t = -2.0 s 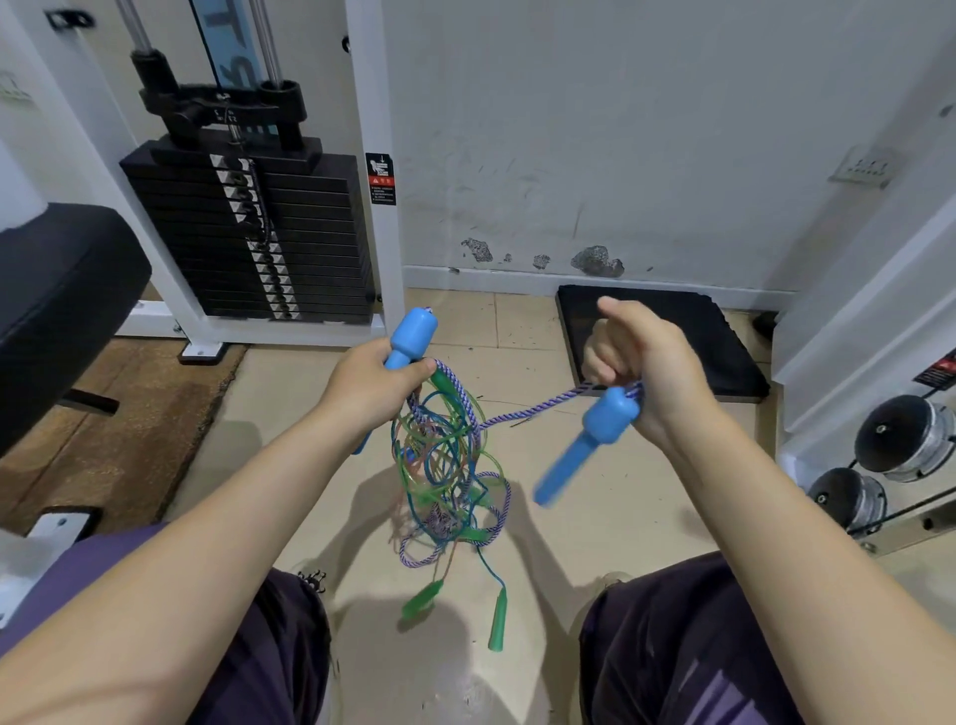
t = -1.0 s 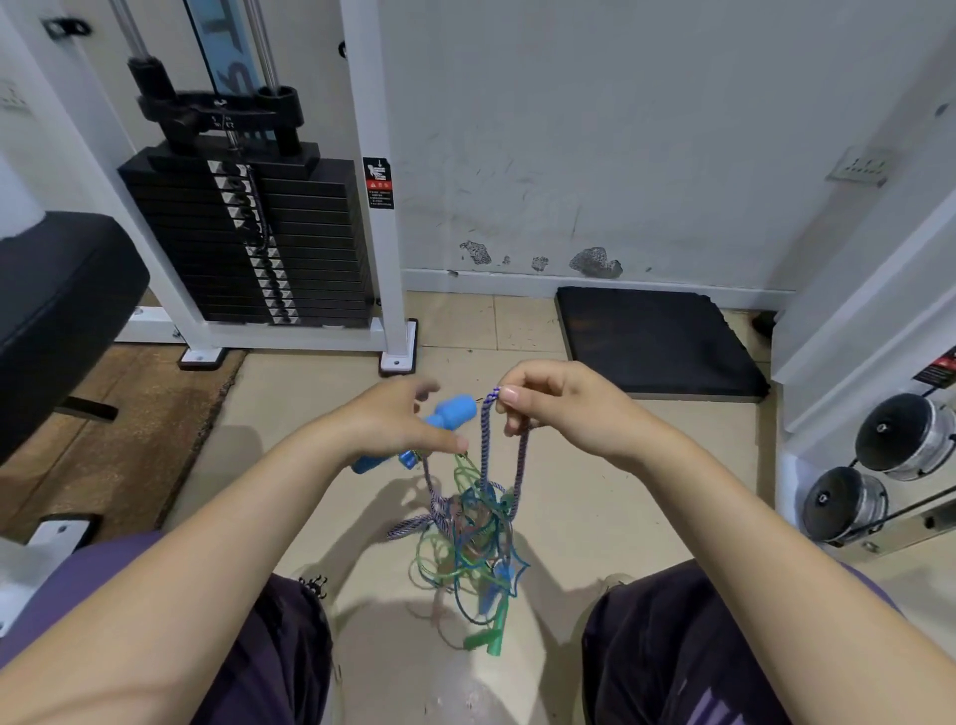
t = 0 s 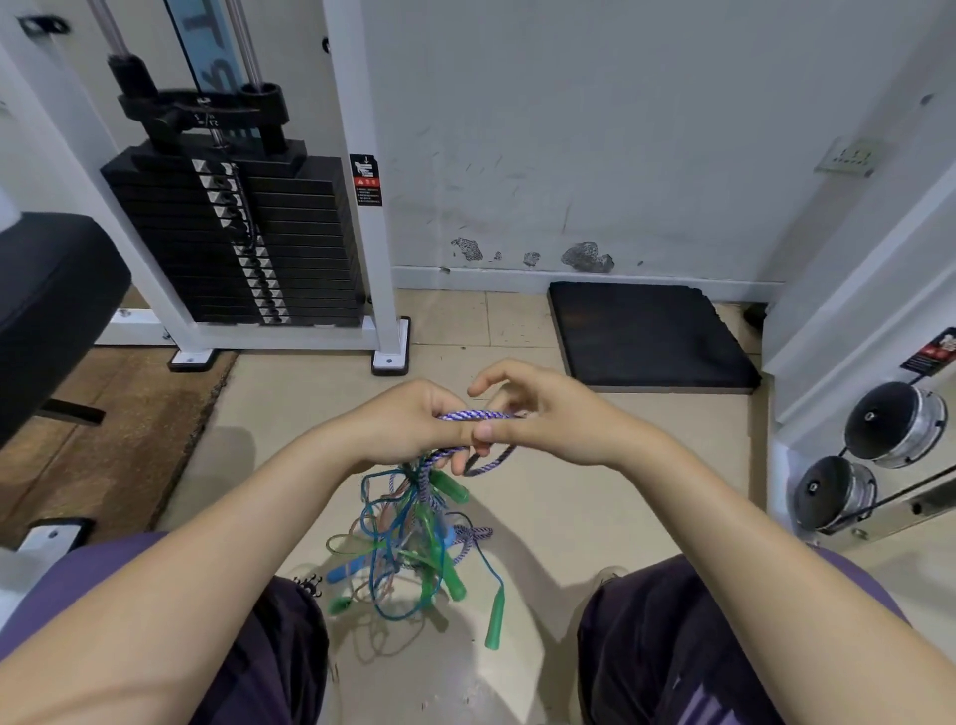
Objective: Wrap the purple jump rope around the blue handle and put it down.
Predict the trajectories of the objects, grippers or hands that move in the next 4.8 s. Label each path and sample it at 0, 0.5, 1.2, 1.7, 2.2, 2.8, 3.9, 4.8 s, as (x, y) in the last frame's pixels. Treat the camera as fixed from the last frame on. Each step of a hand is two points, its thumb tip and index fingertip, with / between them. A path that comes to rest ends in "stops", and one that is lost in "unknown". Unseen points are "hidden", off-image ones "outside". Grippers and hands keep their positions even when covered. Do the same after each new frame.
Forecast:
purple jump rope with blue handles: (466, 422) (491, 382) (486, 411) (494, 358) (497, 418) (497, 393) (490, 392) (510, 372)
tangled bunch of green-handled jump ropes: (414, 538) (419, 519) (442, 511) (417, 480) (429, 516) (413, 492) (450, 473) (449, 457)
left hand: (496, 433)/(485, 457) (463, 423)/(460, 439) (444, 414)/(436, 414) (420, 333)/(430, 347) (480, 402)/(488, 415) (476, 399)/(470, 415) (461, 424)/(467, 406) (459, 395)/(451, 406)
right hand: (477, 433)/(477, 401) (556, 313)/(556, 348) (496, 439)/(517, 447) (527, 407)/(541, 420) (486, 380)/(497, 408) (498, 359)/(507, 383) (496, 378)/(502, 388) (537, 335)/(533, 363)

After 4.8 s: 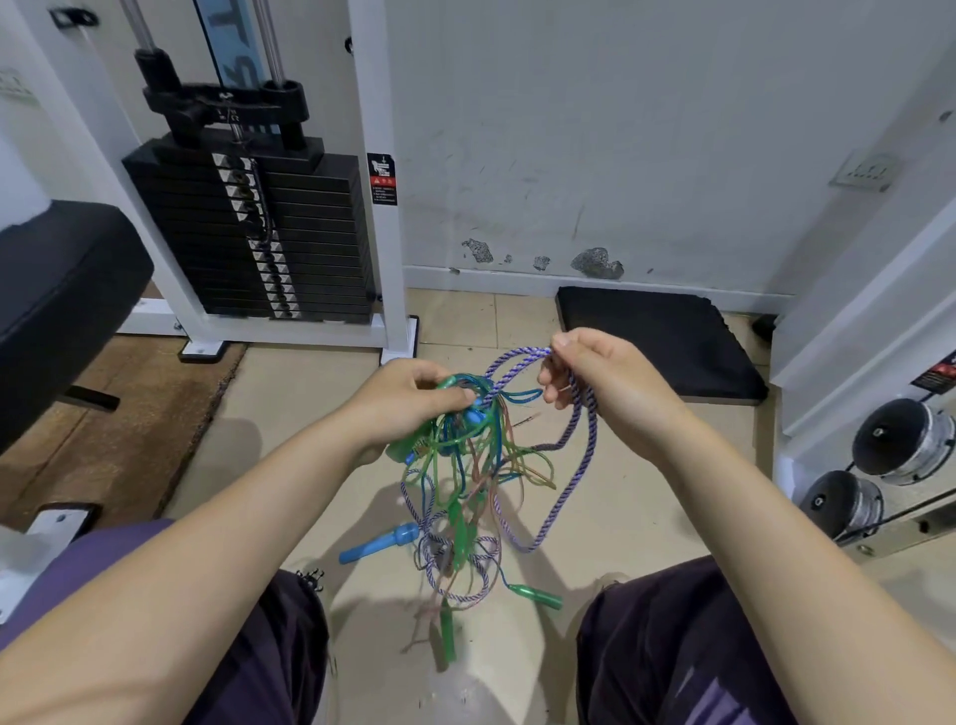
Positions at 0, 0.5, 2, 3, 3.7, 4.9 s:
purple jump rope with blue handles: (523, 374) (505, 392) (488, 406) (492, 402) (479, 406) (458, 383)
tangled bunch of green-handled jump ropes: (460, 456) (460, 441) (440, 462) (446, 508) (465, 575) (465, 575)
left hand: (471, 395)/(463, 405) (476, 401)/(475, 389) (489, 379)/(479, 410) (497, 426)/(486, 395) (488, 402)/(497, 390) (486, 368)/(481, 374)
right hand: (552, 338)/(547, 366) (515, 389)/(501, 412) (506, 383)/(501, 398) (517, 367)/(511, 390) (496, 394)/(506, 421) (479, 452)/(486, 453)

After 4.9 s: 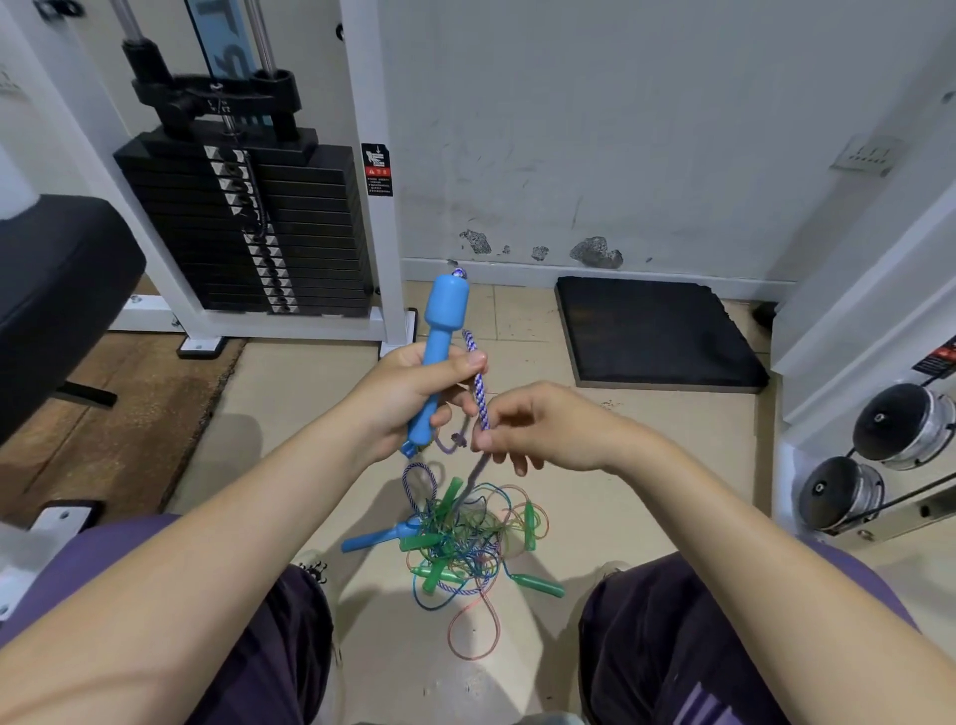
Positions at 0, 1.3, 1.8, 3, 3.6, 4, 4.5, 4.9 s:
purple jump rope with blue handles: (456, 374) (457, 365) (461, 359) (449, 361) (440, 363) (446, 362) (464, 365) (445, 357)
left hand: (483, 358)/(479, 365) (498, 400)/(483, 388) (501, 369)/(473, 379) (498, 352)/(476, 358) (472, 335)/(479, 340) (474, 344)/(470, 351) (485, 382)/(474, 382) (472, 341)/(476, 344)
right hand: (478, 443)/(484, 444) (526, 320)/(507, 336) (508, 368)/(501, 357) (504, 367)/(496, 383) (490, 438)/(482, 423) (486, 373)/(488, 392) (515, 336)/(512, 329) (495, 383)/(484, 399)

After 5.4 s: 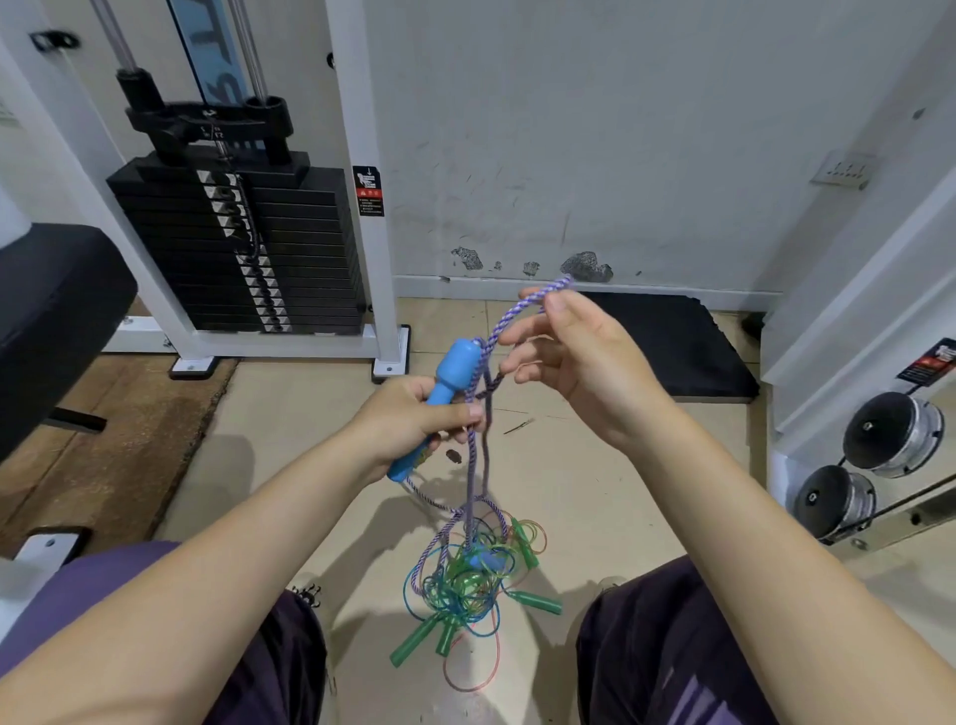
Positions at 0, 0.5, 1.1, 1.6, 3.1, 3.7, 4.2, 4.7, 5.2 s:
purple jump rope with blue handles: (460, 389) (437, 381) (481, 407) (470, 404) (472, 434) (499, 409) (419, 304) (490, 431) (501, 411)
left hand: (481, 414)/(473, 414) (461, 359)/(466, 367) (491, 444)/(484, 437) (489, 411)/(477, 413) (492, 466)/(497, 447) (494, 443)/(472, 458) (417, 318)/(417, 345) (466, 469)/(442, 466) (482, 448)/(456, 454)
right hand: (542, 301)/(521, 311) (482, 408)/(476, 425) (536, 312)/(512, 325) (478, 413)/(488, 397) (474, 385)/(482, 398) (516, 338)/(523, 369) (511, 369)/(516, 353) (499, 379)/(495, 382) (500, 352)/(506, 381)

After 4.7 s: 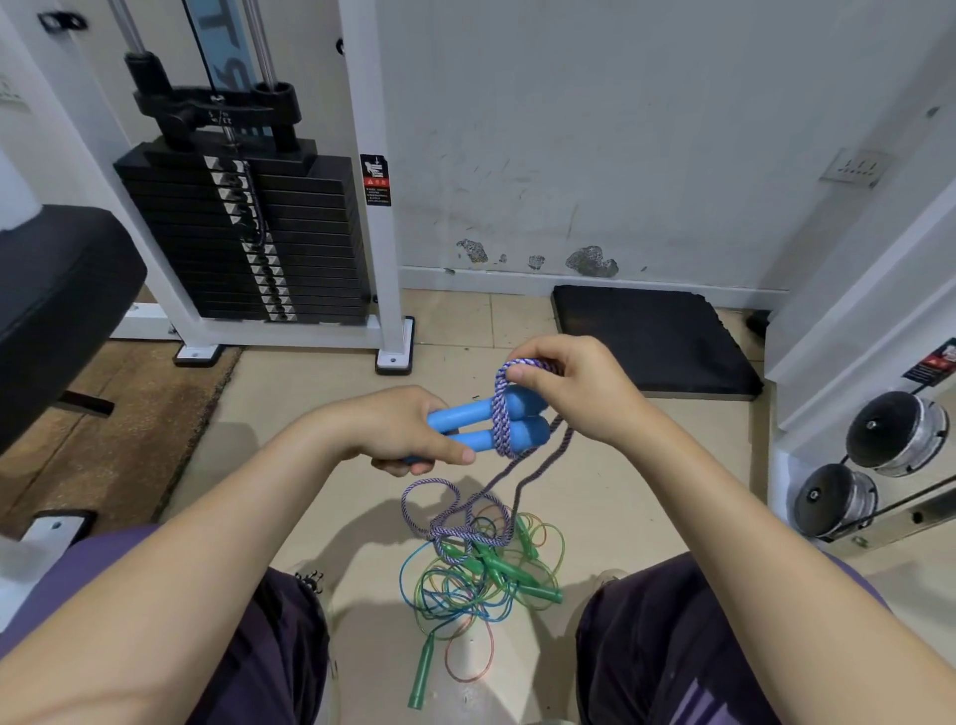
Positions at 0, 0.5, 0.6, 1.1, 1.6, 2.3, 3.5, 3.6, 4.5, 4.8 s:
purple jump rope with blue handles: (496, 422) (508, 401) (505, 376) (447, 302) (417, 302) (495, 408) (486, 382) (487, 382) (477, 368) (482, 347)
left hand: (472, 458)/(448, 455) (489, 437)/(462, 443) (489, 414)/(468, 426) (444, 326)/(432, 350) (418, 321)/(407, 338) (478, 441)/(452, 447) (482, 418)/(458, 434) (483, 414)/(459, 432) (485, 396)/(470, 421) (490, 382)/(481, 408)
right hand: (507, 369)/(502, 373) (508, 342)/(514, 371) (531, 309)/(505, 344) (507, 356)/(507, 387) (537, 344)/(546, 376) (514, 363)/(522, 379) (510, 363)/(504, 336) (509, 371)/(496, 341) (502, 369)/(519, 367) (502, 351)/(550, 318)

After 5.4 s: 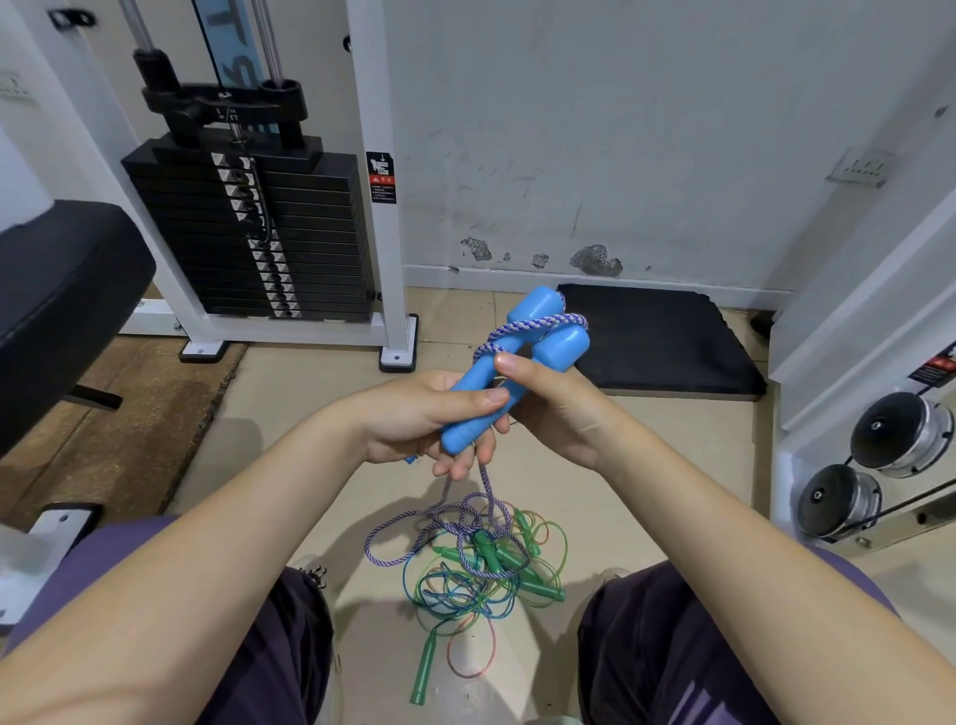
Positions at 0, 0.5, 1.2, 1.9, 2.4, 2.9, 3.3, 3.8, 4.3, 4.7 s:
purple jump rope with blue handles: (511, 351) (496, 335) (499, 331) (507, 434) (517, 429) (484, 318) (476, 318) (469, 349) (442, 300) (442, 311)
left hand: (508, 396)/(503, 425) (496, 374)/(485, 396) (495, 362)/(480, 388) (494, 458)/(465, 462) (495, 453)/(471, 461) (469, 352)/(466, 384) (472, 344)/(465, 376) (462, 370)/(444, 395) (444, 319)/(437, 357) (449, 333)/(439, 365)
right hand: (493, 363)/(486, 371) (500, 354)/(499, 354) (526, 323)/(519, 342) (500, 390)/(522, 393) (504, 376)/(510, 387) (519, 332)/(499, 347) (516, 352)/(513, 384) (501, 369)/(516, 395) (551, 340)/(542, 364) (505, 359)/(506, 375)

